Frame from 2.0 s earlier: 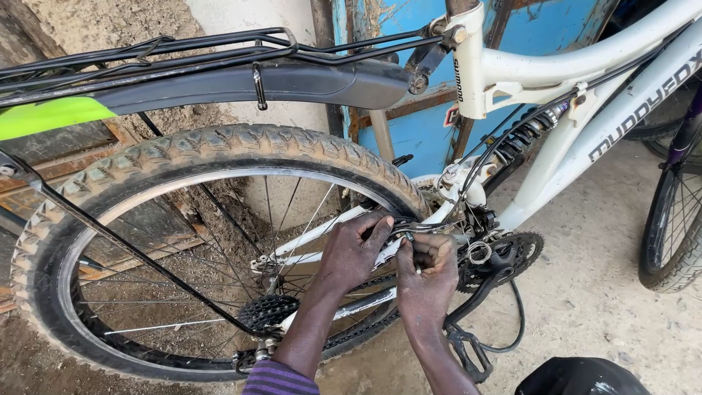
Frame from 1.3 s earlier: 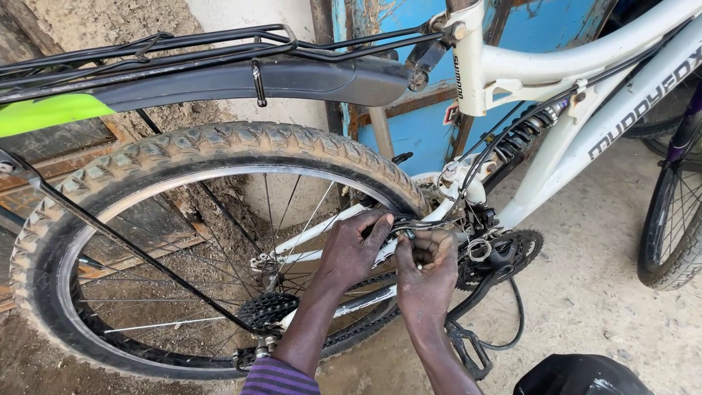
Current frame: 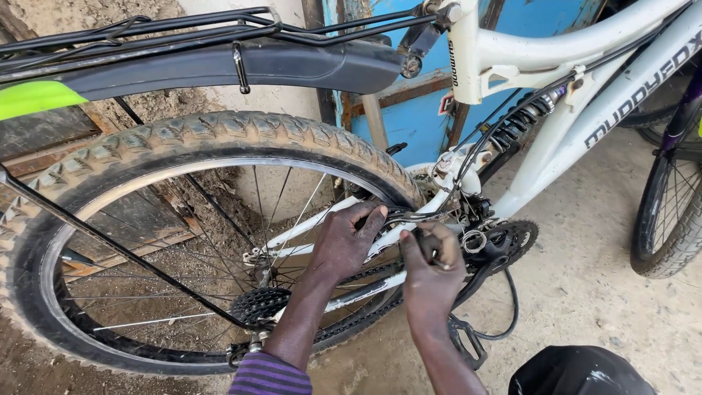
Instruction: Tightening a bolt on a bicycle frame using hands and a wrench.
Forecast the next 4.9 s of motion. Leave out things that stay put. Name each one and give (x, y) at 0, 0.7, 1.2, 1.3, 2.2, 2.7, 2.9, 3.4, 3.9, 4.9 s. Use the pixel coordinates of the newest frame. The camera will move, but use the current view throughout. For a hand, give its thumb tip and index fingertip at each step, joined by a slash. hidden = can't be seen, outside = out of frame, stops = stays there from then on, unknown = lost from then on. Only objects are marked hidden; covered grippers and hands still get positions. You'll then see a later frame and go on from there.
worn black brake pad: hidden hidden hidden hidden hidden hidden (375, 214) (380, 217) (355, 262) outside
small metal T-shaped wrench: hidden hidden hidden hidden (423, 263) (451, 260) (454, 264) (446, 270) (427, 279) hidden
left hand: (386, 208)/(384, 205) (380, 206)/(385, 204) (382, 204)/(389, 205) (380, 204)/(387, 201) (380, 207)/(386, 208) (382, 199)/(377, 200) (383, 199)/(373, 197) (376, 205)/(379, 224) (327, 260)/(349, 281) outside
right hand: (406, 236)/(414, 232) (397, 218)/(409, 219) (417, 232)/(423, 226) (427, 240)/(433, 230) (406, 228)/(411, 228) (420, 237)/(423, 237) (420, 240)/(422, 240) (414, 245)/(411, 247) (387, 278)/(390, 278) outside

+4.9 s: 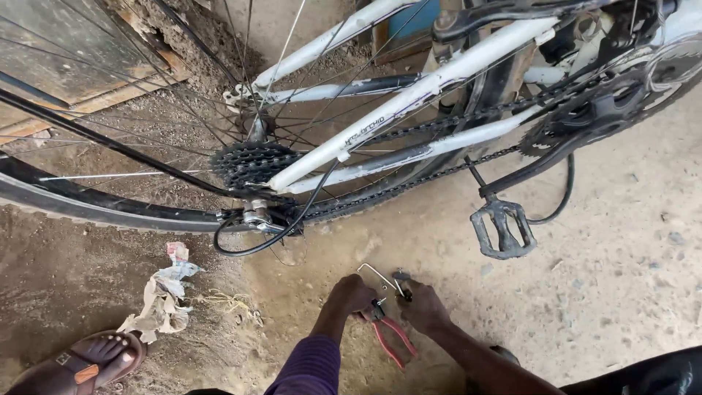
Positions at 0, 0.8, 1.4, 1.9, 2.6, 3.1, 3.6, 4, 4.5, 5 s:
black brake pad with threaded post: hidden (356, 283) (345, 289) (377, 286) (438, 259) (440, 252) (437, 248) stops
worn black brake pad: (375, 309) (338, 300) stops
small silver nut: hidden hidden hidden hidden hidden (491, 253) hidden hidden hidden (491, 232)
left hand: (378, 295)/(370, 311) (354, 268)/(349, 282) (338, 278)/(341, 290) (370, 272)/(373, 279) (440, 258)/(431, 264) (443, 249)/(430, 260) (444, 248)/(431, 256) (440, 248)/(430, 252) (440, 245)/(427, 253) (436, 243)/(429, 250)
right hand: (401, 297)/(391, 278) (396, 275)/(394, 275) (385, 286)/(387, 283) (408, 287)/(411, 278) (472, 224)/(449, 233) (480, 218)/(450, 231) (470, 222)/(445, 229) (464, 226)/(442, 225) (453, 238)/(441, 227) (448, 237)/(436, 234)

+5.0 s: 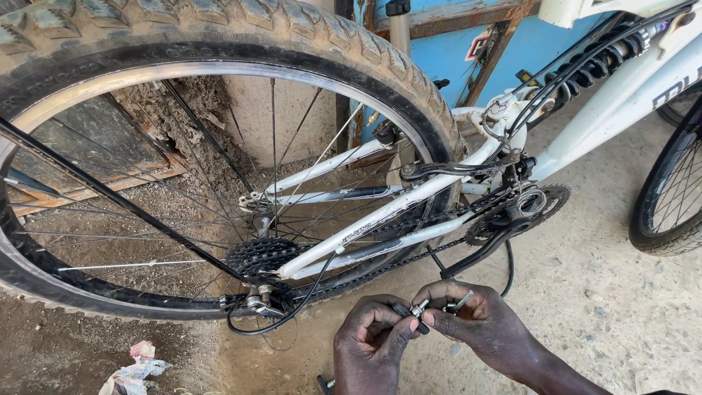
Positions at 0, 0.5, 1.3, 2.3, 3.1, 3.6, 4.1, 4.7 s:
black brake pad with threaded post: (412, 317) (414, 318) (414, 319) (414, 317) (413, 312) (411, 310) (409, 307) (399, 295)
small silver nut: (451, 307) (449, 307) (449, 309) (449, 307) (452, 303) (450, 301) (448, 301) (465, 301)
left hand: (414, 317)/(409, 323) (418, 318)/(408, 326) (416, 319)/(400, 301) (415, 318)/(400, 302) (419, 319)/(401, 301) (417, 317)/(401, 297) (414, 312)/(400, 296) (400, 301)/(386, 282)
right hand: (422, 312)/(412, 311) (424, 315)/(417, 312) (424, 316)/(417, 313) (422, 315)/(416, 310) (425, 316)/(420, 310) (423, 314)/(416, 307) (422, 311)/(415, 304) (465, 274)/(424, 280)

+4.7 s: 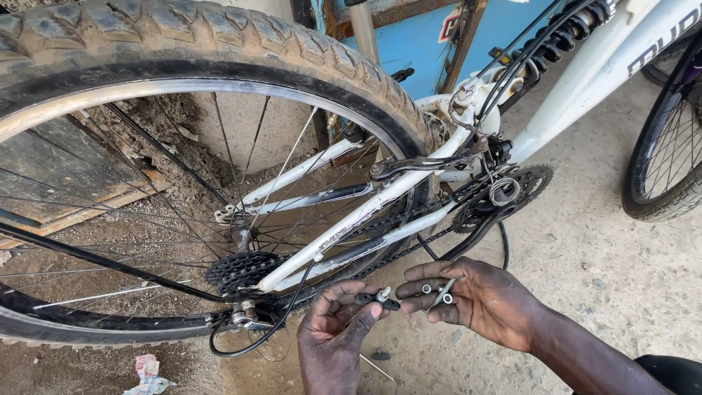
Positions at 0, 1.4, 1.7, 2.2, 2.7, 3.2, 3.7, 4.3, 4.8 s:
black brake pad with threaded post: (378, 300) (393, 307) (401, 312) (426, 274) (455, 229) (382, 133) (394, 159) (386, 163) (379, 165)
small metal T-shaped wrench: (442, 293) (450, 282) (451, 282) (507, 253) (585, 213) hidden hidden hidden hidden
left hand: (379, 306)/(364, 287) (389, 310)/(373, 289) (397, 310)/(382, 292) unknown
right hand: (444, 271)/(406, 279) (426, 283)/(404, 285) (429, 277)/(406, 288) unknown

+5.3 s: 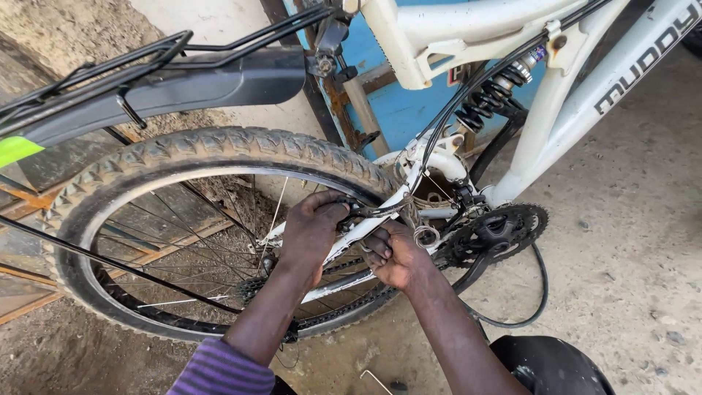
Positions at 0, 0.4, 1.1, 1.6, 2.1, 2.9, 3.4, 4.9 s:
left hand: (343, 207)/(344, 196) (360, 222)/(349, 203) (371, 211)/(355, 203) (372, 205)/(365, 205) (365, 204)/(361, 203) (365, 201)/(355, 199) (369, 202)/(360, 201) (366, 200)/(361, 199)
right hand: (372, 220)/(394, 240) (376, 215)/(396, 239) (379, 217)/(400, 232) (377, 213)/(402, 229) (376, 217)/(398, 227) (374, 213)/(394, 225) (376, 214)/(399, 226) (370, 215)/(388, 230)

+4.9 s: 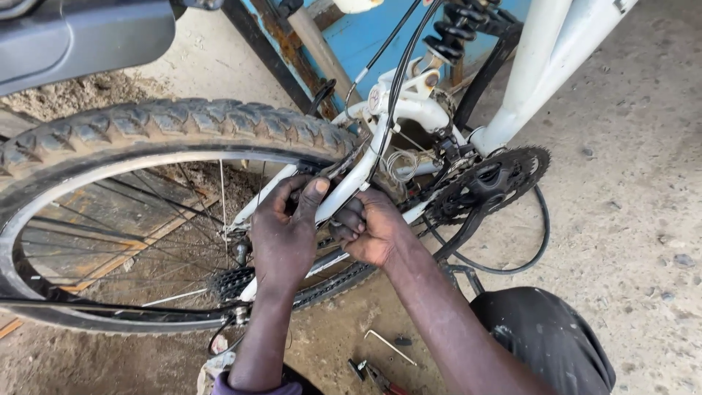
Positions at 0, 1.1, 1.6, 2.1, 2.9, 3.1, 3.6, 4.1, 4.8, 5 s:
small metal T-shaped wrench: hidden hidden (398, 264) (400, 344) (406, 335) stops
left hand: (319, 180)/(317, 177) (320, 180)/(324, 178) (326, 178)/(331, 188) (318, 179)/(321, 215) (301, 190)/(314, 209) (307, 190)/(319, 208) (298, 189)/(316, 206) (308, 193)/(319, 195) (306, 190)/(323, 201) (309, 190)/(326, 204)
right hand: (337, 189)/(360, 205) (336, 181)/(361, 199) (396, 252)/(360, 239) (406, 323)/(394, 324) (418, 325)/(410, 318) (416, 324)/(414, 321) (361, 300)/(357, 302) (321, 208)/(317, 199) (305, 209)/(305, 206) (318, 203)/(313, 204)

